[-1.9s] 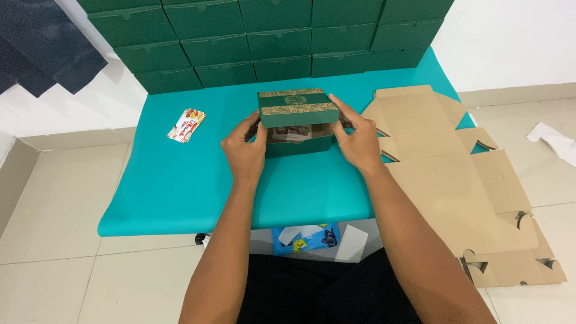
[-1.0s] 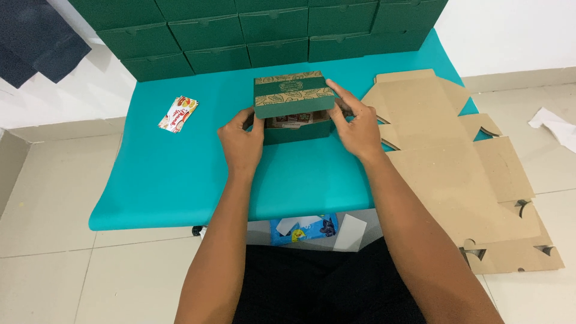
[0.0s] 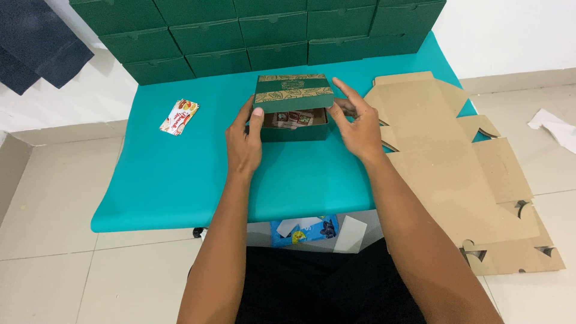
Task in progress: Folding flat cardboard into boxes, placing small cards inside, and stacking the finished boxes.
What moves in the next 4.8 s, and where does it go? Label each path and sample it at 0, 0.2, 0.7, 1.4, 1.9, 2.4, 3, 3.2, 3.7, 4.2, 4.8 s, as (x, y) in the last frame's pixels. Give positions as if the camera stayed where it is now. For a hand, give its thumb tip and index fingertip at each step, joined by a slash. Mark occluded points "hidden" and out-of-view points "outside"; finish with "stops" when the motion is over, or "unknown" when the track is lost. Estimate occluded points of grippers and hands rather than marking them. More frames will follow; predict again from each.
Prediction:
green box with gold patterned lid: (293, 105) (293, 106) (295, 103) (294, 104) (292, 105) (293, 103) (291, 102) (292, 102) (292, 93) (299, 85) outside
left hand: (258, 109)/(254, 96) (253, 108)/(255, 103) (270, 109)/(259, 89) (280, 117)/(274, 99) (277, 119)/(272, 98) (278, 121)/(276, 109) (279, 117)/(253, 91) (278, 117)/(257, 95) (276, 111)/(255, 87) (279, 111)/(249, 85) (308, 141)/(288, 111)
right hand: (331, 103)/(334, 80) (329, 106)/(328, 84) (323, 111)/(322, 92) (320, 110)/(320, 94) (315, 118)/(317, 98) (319, 113)/(319, 97) (313, 118)/(315, 95) (315, 116)/(313, 100) (323, 108)/(332, 80) (331, 100)/(341, 74) outside

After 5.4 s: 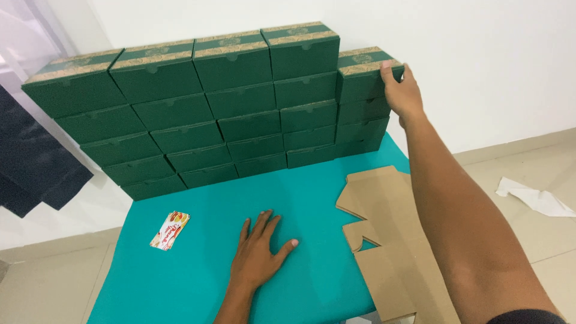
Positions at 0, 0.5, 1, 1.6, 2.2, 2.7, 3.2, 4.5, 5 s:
green box with gold patterned lid: (369, 75) (370, 72) (364, 95) hidden hidden hidden hidden hidden hidden
foldable brown and green cardboard box blank: (400, 252) (400, 252) (400, 252) (416, 256) (414, 256) (419, 255) (414, 293) hidden (267, 247)
left hand: (296, 241)/(277, 220) (297, 241)/(278, 220) (293, 244)/(277, 224) (309, 256)/(310, 239) (282, 255)/(280, 243) (284, 254)/(282, 244) (305, 263)/(284, 226) (305, 270)/(291, 230) (263, 266)/(229, 246)
right hand: (387, 63)/(400, 65) (343, 88)/(371, 59) (347, 159)/(356, 138) (355, 258)/(356, 234) (375, 242)/(373, 234) (398, 243)/(396, 232) (369, 283)/(352, 256) (432, 191)/(399, 183) (289, 247)/(282, 244)

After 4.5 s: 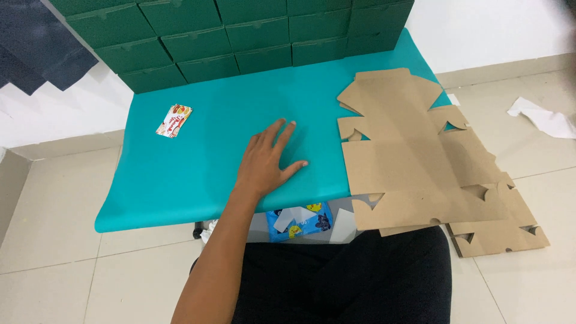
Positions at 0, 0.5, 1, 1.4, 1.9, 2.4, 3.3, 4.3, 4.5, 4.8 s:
left hand: (303, 163)/(292, 124) (263, 154)/(229, 130) (251, 149)/(250, 147) (261, 141)/(258, 139) (264, 141)/(261, 139) (267, 141)/(262, 140) (267, 143)/(275, 137) (247, 152)/(248, 146) (258, 150)/(262, 145) (275, 144)/(278, 138)
right hand: (455, 51)/(419, 43) (289, 134)/(282, 132) (312, 133)/(304, 131) (295, 132)/(287, 134) (290, 132)/(283, 134) (294, 141)/(288, 146) (293, 145)/(283, 138) (295, 141)/(289, 138) (291, 143)/(287, 139) (290, 143)/(283, 140)

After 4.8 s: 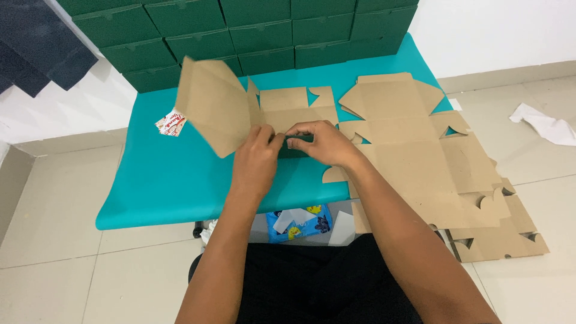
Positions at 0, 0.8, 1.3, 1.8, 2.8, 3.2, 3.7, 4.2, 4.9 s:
foldable brown and green cardboard box blank: (265, 119) (268, 116) (265, 115) (267, 116) (271, 115) (272, 113) (273, 113) (275, 111) (269, 117)
left hand: (276, 143)/(280, 137) (281, 147)/(284, 139) (262, 136)/(259, 129) (272, 134)/(273, 133) (284, 149)/(284, 141) (285, 151)/(283, 140) (282, 150)/(281, 142) (280, 148)/(284, 145) (278, 147)/(284, 144)
right hand: (292, 142)/(284, 139) (295, 134)/(286, 139) (296, 134)/(287, 139) (295, 133)/(285, 136) (334, 175)/(320, 124) (335, 180)/(321, 130) (334, 165)/(314, 133) (328, 150)/(319, 147) (314, 154)/(307, 154)

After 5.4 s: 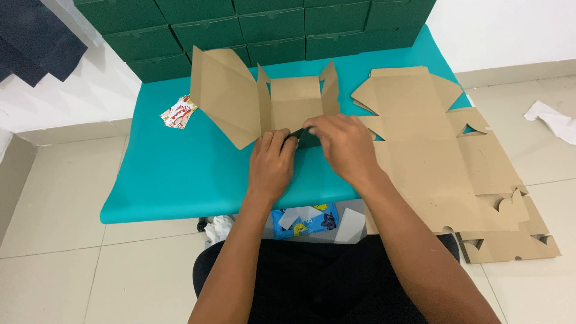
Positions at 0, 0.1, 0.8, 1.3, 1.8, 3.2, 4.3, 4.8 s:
foldable brown and green cardboard box blank: (274, 110) (273, 110) (270, 108) (270, 109) (269, 107) (271, 107) (284, 94) (289, 93)
left hand: (295, 142)/(294, 142) (295, 142)/(294, 142) (286, 138)/(291, 130) (289, 140)/(295, 134) (292, 142)/(296, 128) (287, 140)/(292, 128) (296, 144)/(293, 119) (288, 141)/(282, 127)
right hand: (317, 127)/(308, 124) (321, 124)/(313, 121) (321, 126)/(306, 121) (315, 131)/(302, 128) (307, 131)/(301, 128) (308, 131)/(304, 130) (302, 135)/(295, 121) (345, 126)/(333, 113)

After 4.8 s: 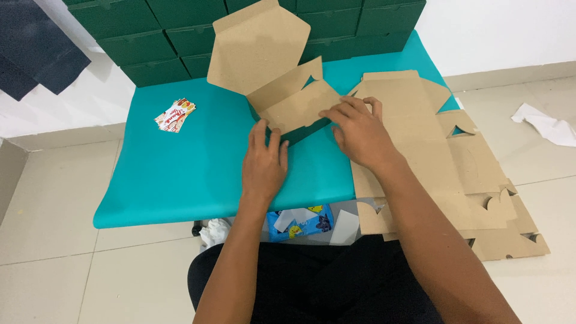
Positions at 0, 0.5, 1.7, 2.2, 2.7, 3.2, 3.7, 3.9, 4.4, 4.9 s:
foldable brown and green cardboard box blank: (284, 96) (290, 94) (303, 105) (302, 99) (297, 101) (299, 100) (303, 101) (304, 102) (307, 103) (313, 103)
left hand: (283, 144)/(276, 130) (279, 142)/(279, 126) (254, 130)/(260, 133) (245, 133)/(252, 134) (266, 131)/(264, 135) (274, 134)/(270, 136) (255, 129)/(254, 133) (270, 132)/(267, 136) (282, 141)/(277, 143) (284, 139)/(275, 133)
right hand: (339, 128)/(327, 116) (301, 152)/(294, 123) (307, 135)/(302, 139) (313, 120)/(309, 118) (295, 130)/(292, 135) (295, 132)/(293, 139) stops

